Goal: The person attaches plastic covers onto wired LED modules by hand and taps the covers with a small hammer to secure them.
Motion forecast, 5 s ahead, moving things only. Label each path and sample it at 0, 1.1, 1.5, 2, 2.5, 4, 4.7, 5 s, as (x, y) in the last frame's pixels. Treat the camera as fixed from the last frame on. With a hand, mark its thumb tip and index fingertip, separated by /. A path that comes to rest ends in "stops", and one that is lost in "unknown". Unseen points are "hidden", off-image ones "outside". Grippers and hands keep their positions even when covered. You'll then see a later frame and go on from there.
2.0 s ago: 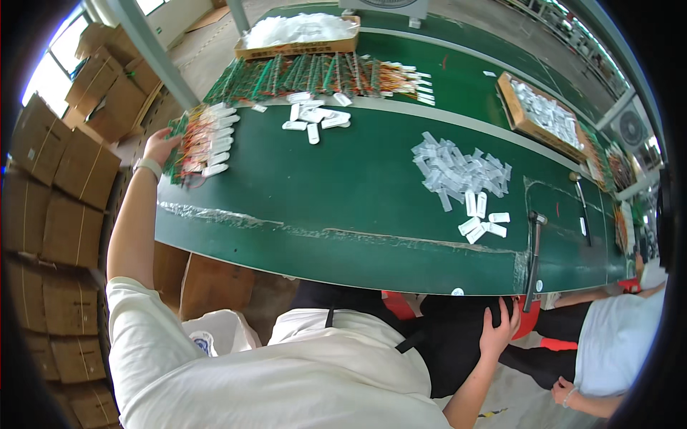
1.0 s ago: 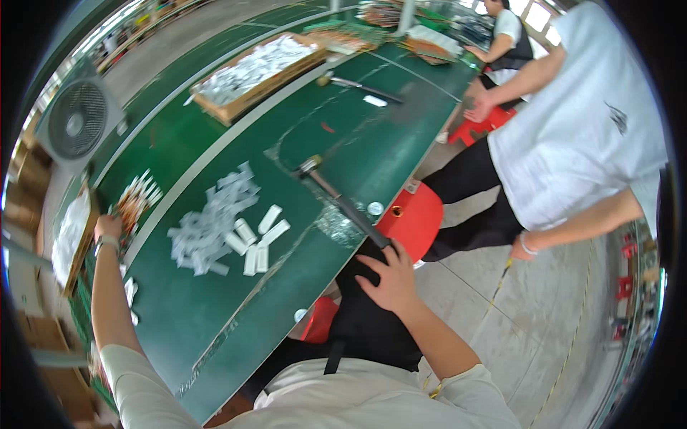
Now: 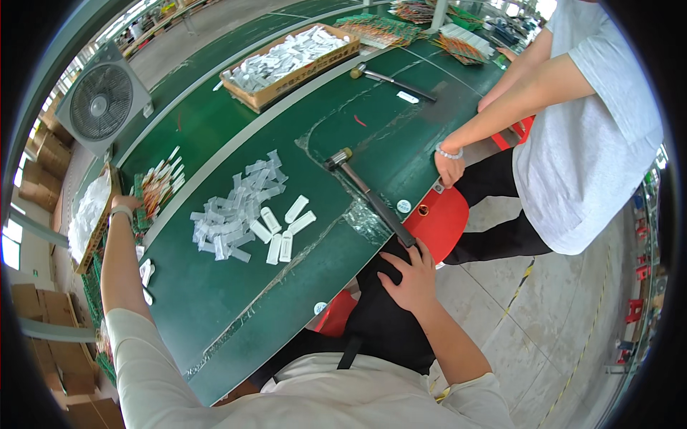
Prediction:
green circuit board strip with wired LED modules: (138, 202) (184, 321) (180, 316) (173, 315) (176, 311) stops
white plastic housing: (302, 223) (302, 223) (302, 223) (300, 222) (324, 225) (257, 281) (241, 301) (234, 297)
left hand: (141, 203)/(135, 205) (184, 321)/(175, 308) (178, 323)/(165, 313) (213, 311)/(208, 311) (213, 327)/(207, 322) (218, 307)/(219, 304) (216, 313)/(215, 301) (223, 305)/(224, 297)
right hand: (383, 275)/(384, 255) (397, 263)/(395, 244) (418, 244)/(416, 232) (314, 229)/(308, 216) (325, 225)/(326, 205) (269, 284)/(263, 268) (261, 300)/(236, 285) (256, 297)/(227, 274)

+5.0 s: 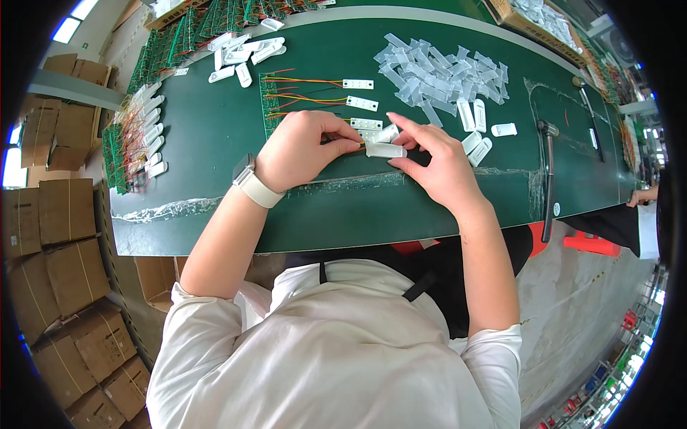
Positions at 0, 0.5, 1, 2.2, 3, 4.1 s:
white plastic housing: (385, 150) (383, 149) (386, 151) (374, 148) stops
left hand: (350, 147)/(356, 139) (357, 144)/(357, 140) (354, 139)/(360, 127) (343, 155)/(346, 139) (350, 157)/(354, 134) (360, 161)/(355, 131)
right hand: (394, 166)/(388, 118) (393, 163)/(385, 152) (393, 161)/(389, 155) (379, 159)/(371, 151) stops

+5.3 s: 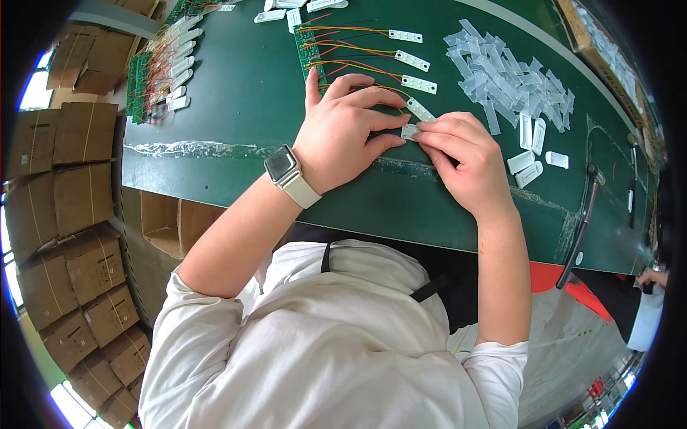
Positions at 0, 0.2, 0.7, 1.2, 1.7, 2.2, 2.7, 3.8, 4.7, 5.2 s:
translucent plastic cover: (492, 118) (492, 118) (492, 118) (492, 118) (492, 119) (436, 132) (424, 134) (419, 132) (420, 137) (424, 133)
right hand: (426, 147)/(421, 135) (426, 146)/(421, 135) (425, 143)/(420, 134) (464, 128)/(468, 118) (485, 123)/(494, 105) (439, 145)/(439, 114) (426, 149)/(424, 123) (412, 132)/(449, 130) (433, 136)/(469, 143) (438, 138)/(468, 134)

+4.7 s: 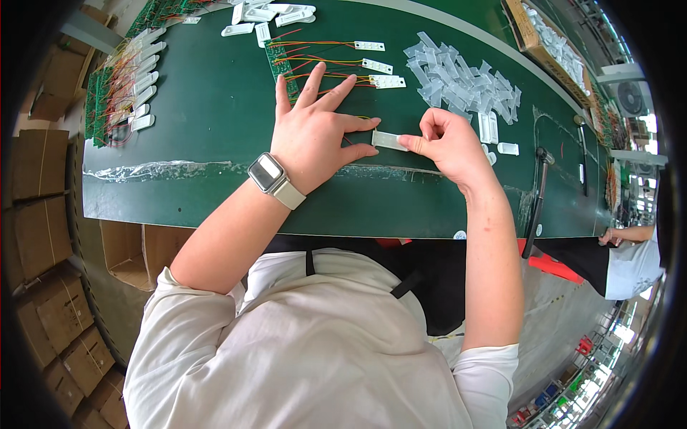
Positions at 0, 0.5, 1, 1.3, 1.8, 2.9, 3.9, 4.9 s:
green circuit board strip with wired LED modules: (286, 77) (287, 72) (292, 88) (292, 88) (292, 88) (272, 90) (268, 86) (272, 90)
white plastic housing: (392, 140) (394, 137) (371, 150) stops
translucent plastic cover: (392, 140) (394, 137) (371, 150) stops
white plastic housing: (237, 30) (237, 30) (237, 30) (237, 30) (221, 36) (429, 144) (411, 132) (379, 123)
left hand: (367, 153)/(373, 121) (370, 149)/(376, 118) (300, 110)/(303, 80) (231, 40)/(227, 23) (210, 48)/(203, 40) (270, 144)/(273, 115) (334, 102)/(326, 98) (345, 123)/(340, 118)
right hand: (397, 139)/(430, 142) (400, 141)/(428, 134) (438, 164)/(447, 171) (466, 174)/(472, 173) (453, 173)/(462, 165) (437, 138)/(427, 121) (408, 141)/(410, 107) (386, 133)/(384, 115)

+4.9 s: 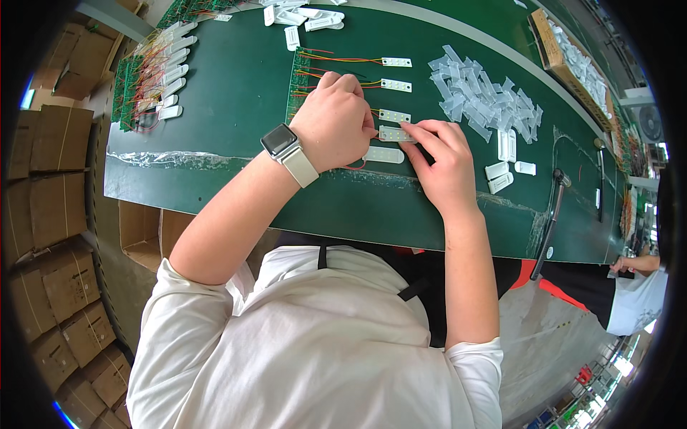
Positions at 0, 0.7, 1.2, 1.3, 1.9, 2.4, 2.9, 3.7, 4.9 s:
green circuit board strip with wired LED modules: (297, 94) (296, 90) (299, 90) (300, 91) (298, 92) (304, 94) (311, 92) (309, 93) (302, 89)
left hand: (366, 131)/(361, 126) (362, 123)/(358, 119) (359, 126)/(363, 122) (361, 125)/(365, 121) (361, 128)/(360, 122) (362, 136)/(364, 119) (366, 136)/(377, 116) (367, 137)/(378, 120) (371, 141)/(372, 117)
right hand: (404, 145)/(404, 127) (403, 148)/(395, 136) (400, 147)/(396, 133) (400, 147)/(396, 133) (403, 149)/(393, 138) (403, 146)/(393, 138) (404, 144)/(392, 137) (406, 146)/(389, 135) (401, 143)/(383, 134)

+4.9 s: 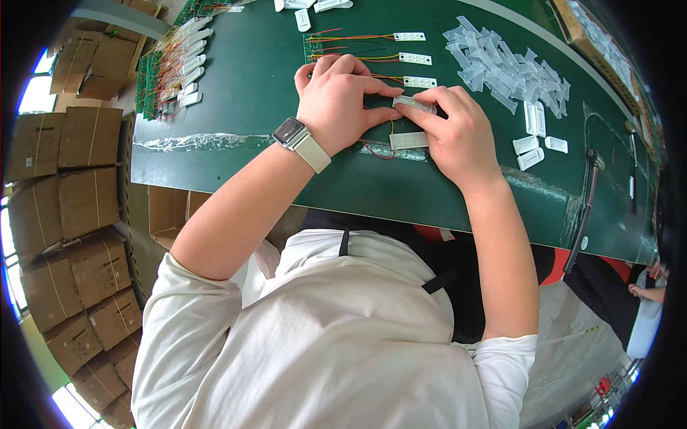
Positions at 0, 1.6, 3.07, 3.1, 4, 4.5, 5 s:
white plastic housing: (413, 105) (423, 126) (421, 114) (422, 114) (419, 113) stops
left hand: (391, 116)/(390, 92) (385, 130)/(398, 100) (388, 126)/(398, 98) (388, 126)/(398, 98) (384, 118)/(386, 92) (373, 110)/(380, 100) (381, 118)/(388, 98)
right hand: (422, 117)/(401, 108) (440, 143)/(416, 118) (433, 129)/(412, 115) (433, 129)/(412, 114) (427, 127)/(413, 114) (423, 129)/(411, 117) (419, 129)/(415, 118)

